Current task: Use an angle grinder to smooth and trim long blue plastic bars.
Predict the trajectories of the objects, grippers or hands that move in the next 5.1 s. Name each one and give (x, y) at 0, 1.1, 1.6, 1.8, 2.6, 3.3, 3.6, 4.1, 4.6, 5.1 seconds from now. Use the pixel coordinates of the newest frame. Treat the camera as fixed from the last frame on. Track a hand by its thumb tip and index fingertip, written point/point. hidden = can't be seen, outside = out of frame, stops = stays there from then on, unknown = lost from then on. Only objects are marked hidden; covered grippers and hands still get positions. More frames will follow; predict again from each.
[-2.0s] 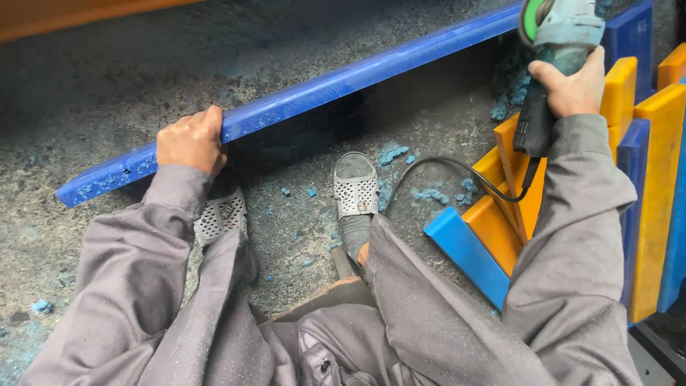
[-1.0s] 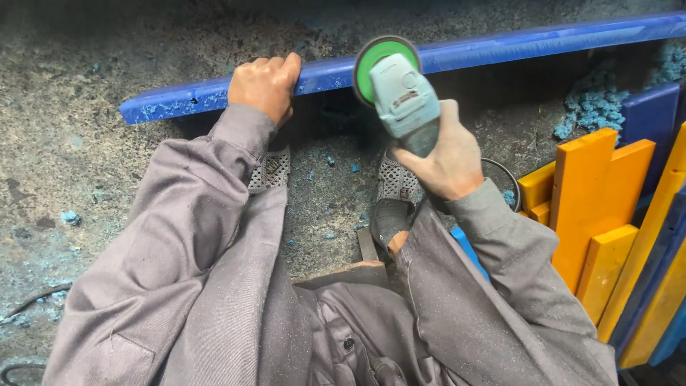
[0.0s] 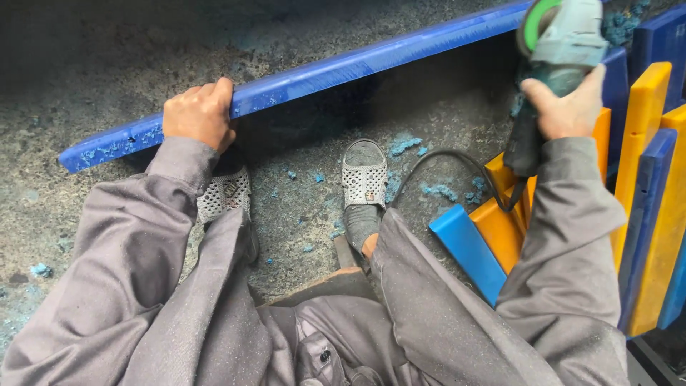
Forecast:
angle grinder with green disc: (557, 70) (349, 152) (247, 181) (183, 198) (180, 206) (180, 187) (322, 141) (162, 189) (317, 150) (204, 179)
long blue plastic bar: (348, 68) (285, 106) (256, 128) (237, 139) (241, 156) (240, 135) (232, 126) (248, 117) (250, 122) (260, 111)
left hand: (229, 125)/(223, 101) (103, 192)/(86, 170) (111, 184)/(89, 172) (113, 191)/(88, 174) (129, 188)/(100, 172) (117, 194)/(90, 174) (119, 183)/(85, 173) (101, 189)/(79, 170) (104, 185)/(84, 169) (91, 185)/(70, 163)
right hand: (531, 92)/(593, 64) (336, 180)/(362, 144) (251, 212)/(258, 171) (198, 229)/(193, 189) (196, 238)/(181, 190) (193, 220)/(182, 167) (310, 170)/(327, 123) (181, 217)/(175, 169) (302, 179)/(327, 144) (218, 213)/(222, 164)

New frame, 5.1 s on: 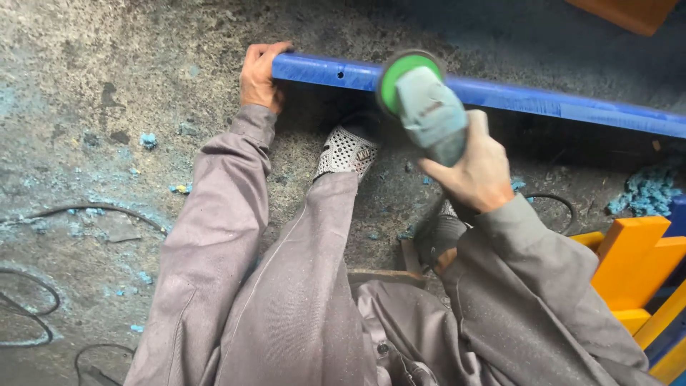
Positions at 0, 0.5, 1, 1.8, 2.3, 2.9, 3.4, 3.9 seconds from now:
angle grinder with green disc: (434, 127) (443, 138) (511, 153) (528, 168) (626, 225) (521, 151) (586, 168) (606, 215)
long blue plastic bar: (493, 96) (490, 99) (459, 92) (478, 95) (526, 110) (542, 104) (511, 98) (530, 84)
left hand: (276, 73)/(289, 43) (279, 67)/(291, 44) (276, 66)/(289, 41) (282, 58)/(288, 36) (308, 72)/(314, 42) (403, 76)/(415, 51) (400, 78)/(421, 49) (436, 76)/(457, 42)
right hand: (424, 162)/(463, 123) (429, 167)/(471, 137) (480, 173)/(525, 157) (498, 187)/(540, 177) (595, 233)/(620, 219) (499, 176)/(540, 158) (552, 184)/(590, 183) (600, 219)/(608, 206)

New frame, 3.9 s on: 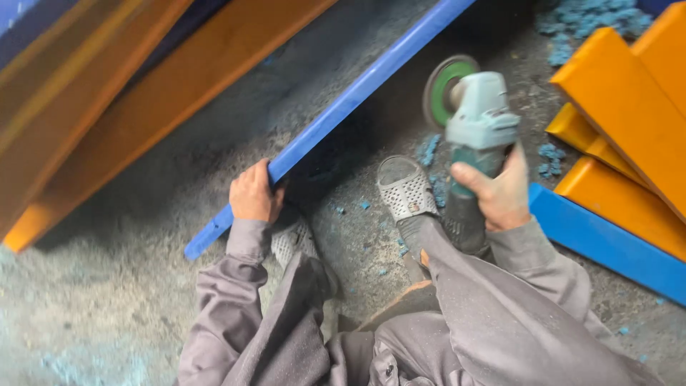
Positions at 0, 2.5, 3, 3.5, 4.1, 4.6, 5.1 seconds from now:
angle grinder with green disc: (477, 145) (442, 130) (440, 138) (510, 151) (496, 150) (498, 153) (468, 157)
long blue plastic bar: (348, 102) hidden hidden hidden (245, 176) (298, 169) (310, 177)
right hand: (459, 166)/(483, 125) (428, 156)/(458, 117) (429, 161)/(451, 129) (494, 160)/(519, 132) (473, 167)/(504, 138) (480, 168)/(507, 136) (465, 176)/(456, 138)

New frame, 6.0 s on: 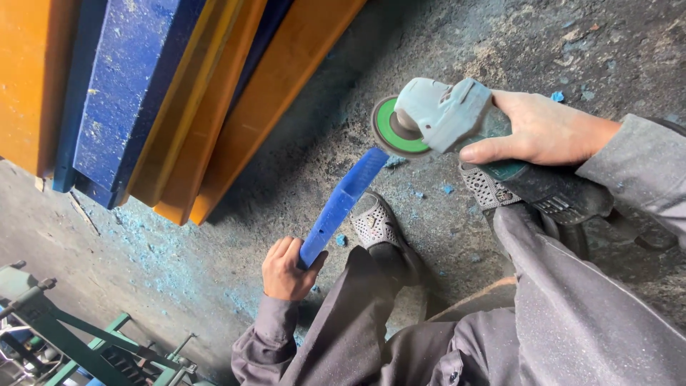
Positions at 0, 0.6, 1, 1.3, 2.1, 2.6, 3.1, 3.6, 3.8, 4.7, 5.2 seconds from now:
angle grinder with green disc: (482, 139) (460, 163) (471, 145) (451, 171) (532, 116) (440, 150) (338, 203) (494, 13) (435, 83) outside (543, 90)
long blue plastic bar: (339, 206) (337, 215) (335, 210) (332, 215) (325, 176) (317, 199) (314, 206) (319, 211) (316, 215) (317, 207) (324, 200)
left hand: (326, 255)/(304, 254) (324, 257)/(303, 256) (322, 258)/(301, 258) (322, 258)/(300, 257) (332, 182)/(318, 169) (323, 218)/(304, 204) (319, 218)/(303, 215) (325, 220)/(310, 221) (323, 222)/(307, 221) (322, 221)/(307, 218) (305, 256)/(290, 251)
right hand: (469, 161)/(464, 113) (444, 188)/(427, 140) (454, 167)/(450, 127) (448, 198)/(427, 146) (522, 158)/(510, 119) (437, 192)/(440, 130) (366, 227)/(355, 184) (478, 63)/outside (437, 126)/(458, 66) (487, 28)/outside (519, 134)/(550, 59)

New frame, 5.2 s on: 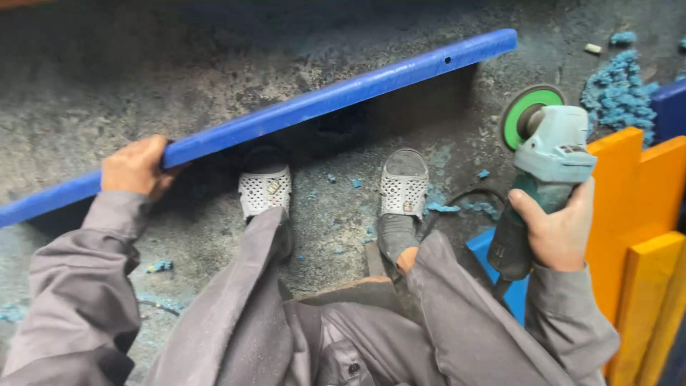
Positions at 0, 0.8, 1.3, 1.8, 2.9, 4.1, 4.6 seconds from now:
angle grinder with green disc: (544, 177) (474, 138) (445, 105) (641, 59) (488, 120) (430, 117) (522, 90)
long blue plastic bar: (263, 122) (406, 84) (379, 78) (411, 69) (400, 76) (371, 81) (396, 70)
left hand: (188, 165)/(173, 146) (270, 130)/(270, 113) (273, 133)/(271, 110) (272, 129)/(269, 112) (274, 130)/(275, 115) (275, 134)/(272, 112) (278, 135)/(274, 109)
right hand: (511, 192)/(558, 162) (447, 165)/(498, 132) (430, 139)/(474, 103) (608, 79)/(668, 60) (461, 149)/(506, 116) (413, 146)/(451, 113) (492, 125)/(541, 86)

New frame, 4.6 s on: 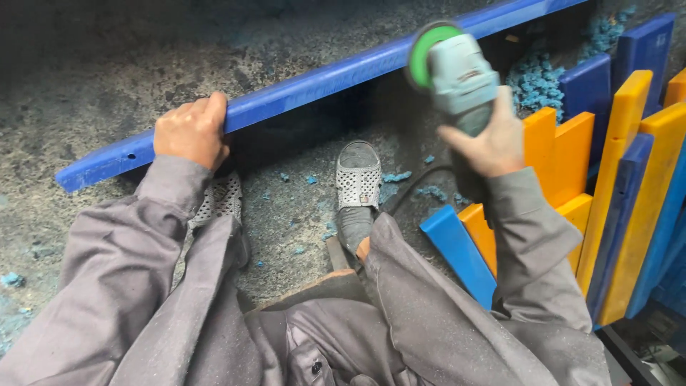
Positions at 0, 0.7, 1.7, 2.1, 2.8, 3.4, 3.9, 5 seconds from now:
angle grinder with green disc: (466, 99) (576, 90) (391, 132) (296, 154) (101, 203) (89, 210) (85, 201) (102, 187)
long blue plastic bar: (348, 73) (355, 73) (288, 90) (227, 114) (233, 133) (228, 125) (230, 122) (232, 110)
left hand: (222, 140)/(217, 111) (152, 154)/(147, 136) (92, 163)/(63, 149) (105, 166)/(70, 153) (105, 172)/(74, 156) (110, 172)/(83, 152) (106, 180)/(77, 152) (94, 170)/(58, 156)
right hand: (441, 130)/(482, 96) (552, 94)/(591, 76) (375, 163)/(405, 127) (289, 182)/(309, 143) (134, 233)/(109, 187) (123, 238)/(100, 192) (120, 232)/(100, 182) (137, 218)/(120, 165)

